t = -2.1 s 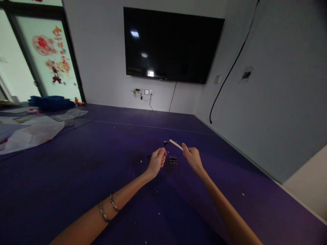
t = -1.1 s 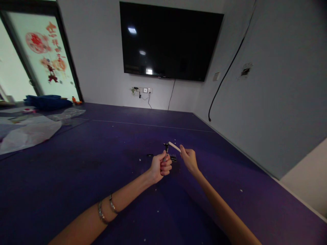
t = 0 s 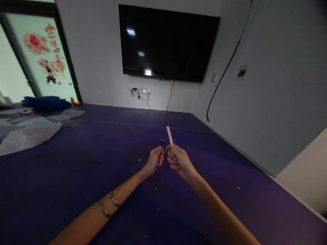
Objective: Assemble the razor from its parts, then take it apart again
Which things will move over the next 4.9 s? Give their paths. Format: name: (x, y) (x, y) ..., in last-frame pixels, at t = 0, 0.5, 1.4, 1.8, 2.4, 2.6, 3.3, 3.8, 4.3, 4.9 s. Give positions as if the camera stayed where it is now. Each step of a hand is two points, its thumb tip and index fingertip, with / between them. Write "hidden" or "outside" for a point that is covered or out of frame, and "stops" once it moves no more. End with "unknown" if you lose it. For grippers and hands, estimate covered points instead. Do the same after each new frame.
black and silver razor handle: (160, 148) (161, 148) (162, 148) (162, 148) (162, 148) (160, 147) (158, 149) (161, 154) (161, 155) (160, 151)
white toothbrush: (171, 142) (167, 154) (167, 155) (168, 156) (170, 154) (165, 160) (175, 142) (175, 147) (175, 148) (177, 144)
left hand: (162, 146)/(162, 153) (165, 147)/(162, 154) (166, 149)/(164, 156) (166, 149)/(164, 156) (166, 148)/(163, 155) (165, 147)/(162, 154) (161, 150)/(160, 156) (164, 155)/(163, 161) (165, 156)/(163, 163) (165, 150)/(162, 158)
right hand: (170, 144)/(169, 148) (166, 157)/(165, 164) (166, 159)/(166, 165) (167, 159)/(166, 166) (168, 160)/(167, 167) (166, 162)/(165, 167) (183, 147)/(176, 140) (182, 151)/(175, 147) (182, 152)/(176, 148) (183, 148)/(178, 144)

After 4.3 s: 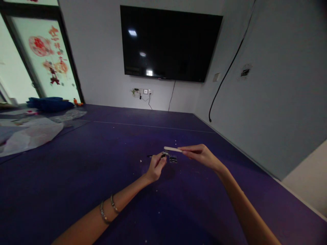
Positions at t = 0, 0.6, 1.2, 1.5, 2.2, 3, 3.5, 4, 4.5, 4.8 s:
left hand: (166, 158)/(164, 165) (166, 152)/(164, 161) (167, 151)/(167, 157) (168, 154)/(168, 159) (169, 153)/(168, 160) (168, 155)/(168, 161) (169, 156)/(168, 161) (169, 156)/(169, 162) (171, 157)/(170, 163) (170, 151)/(169, 158)

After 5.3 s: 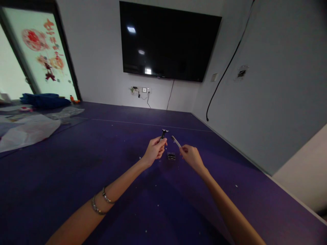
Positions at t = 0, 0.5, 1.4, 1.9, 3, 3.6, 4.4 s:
black and silver razor handle: (162, 139) (161, 140) (161, 143) (162, 144) (158, 146) (167, 151) (166, 151)
white toothbrush: (179, 145) (165, 167) stops
left hand: (167, 139)/(166, 145) (167, 140)/(165, 146) (166, 143)/(164, 149) (167, 145)/(165, 150) (162, 146)/(161, 151) (170, 154)/(169, 153) (169, 155)/(168, 154)
right hand: (180, 148)/(179, 152) (166, 161)/(168, 163) (173, 155)/(171, 154) (174, 154)/(172, 155) (173, 148)/(169, 146) (174, 145)/(169, 141) (173, 144)/(168, 141)

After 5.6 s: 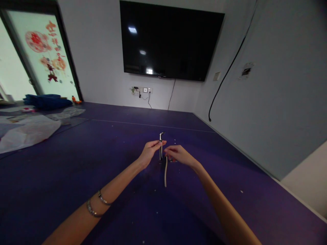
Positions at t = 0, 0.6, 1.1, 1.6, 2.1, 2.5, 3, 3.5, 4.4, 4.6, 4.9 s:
black and silver razor handle: (161, 147) (160, 158) (158, 163) (160, 167) stops
dark razor blade cartridge: (149, 155) (149, 155) (149, 155) (150, 155) (157, 153) (166, 155) (176, 152) (175, 156) hidden hidden hidden
dark razor blade cartridge: (161, 133) (161, 148) (160, 154) (160, 155) hidden hidden hidden hidden hidden hidden hidden
left hand: (163, 143)/(166, 142) (146, 141)/(147, 140) (148, 156)/(149, 154) (148, 156)/(149, 156) (157, 154)/(158, 153) (163, 157)/(165, 155) (173, 162)/(173, 150) (172, 162)/(174, 153) (173, 163)/(174, 155) (173, 163)/(174, 156) (173, 157)/(173, 150)
right hand: (166, 151)/(165, 155) (161, 157)/(164, 164) (159, 165)/(162, 166) (168, 155)/(170, 159) (171, 151)/(169, 152) (169, 155)/(168, 156) (180, 152)/(178, 153) (178, 155)/(176, 156) (178, 158)/(175, 159) (178, 157)/(175, 157) (182, 155)/(180, 152)

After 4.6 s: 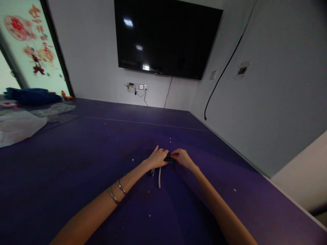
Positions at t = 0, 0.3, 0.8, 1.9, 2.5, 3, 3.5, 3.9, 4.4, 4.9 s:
black and silver razor handle: (153, 171) (153, 171) (153, 171) (152, 170) (159, 153) (174, 156) (201, 167) (218, 173) stops
white toothbrush: (159, 174) (159, 174) (159, 174) (159, 174) (159, 174) (159, 174) (159, 174) (161, 169) (160, 166) (170, 166)
dark razor blade cartridge: hidden hidden hidden hidden (162, 145) (175, 142) (195, 152) (209, 160) stops
left hand: (168, 163)/(169, 155) (168, 157)/(168, 149) (157, 156)/(154, 156) (156, 168)/(150, 170) (160, 157)/(157, 158) (171, 156)/(165, 158) (169, 166)/(164, 165) (165, 169)/(161, 168) (161, 166)/(158, 168) (170, 169)/(166, 168)
right hand: (173, 156)/(170, 156) (177, 154)/(175, 151) (177, 155)/(173, 153) (172, 157)/(170, 154) (168, 150)/(169, 148) (174, 152)/(175, 151) unknown

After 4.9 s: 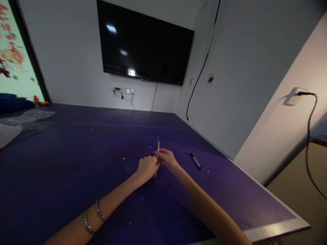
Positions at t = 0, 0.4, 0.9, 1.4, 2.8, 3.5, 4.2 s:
white toothbrush: (157, 159) (184, 152) (203, 163) stops
clear razor cartridge case: (157, 155) (157, 155) (156, 153) (157, 154) (207, 158) stops
left hand: (157, 161)/(154, 162) (161, 157)/(157, 158) (158, 158)/(157, 149) (156, 157)/(157, 149) (156, 160)/(156, 153) (152, 160)/(152, 154) (120, 156)/(121, 151)
right hand: (156, 152)/(156, 151) (183, 147)/(181, 147) (201, 159)/(200, 161) (199, 155)/(199, 158) (211, 161)/(205, 155) (208, 157)/(203, 151) (167, 156)/(166, 152)

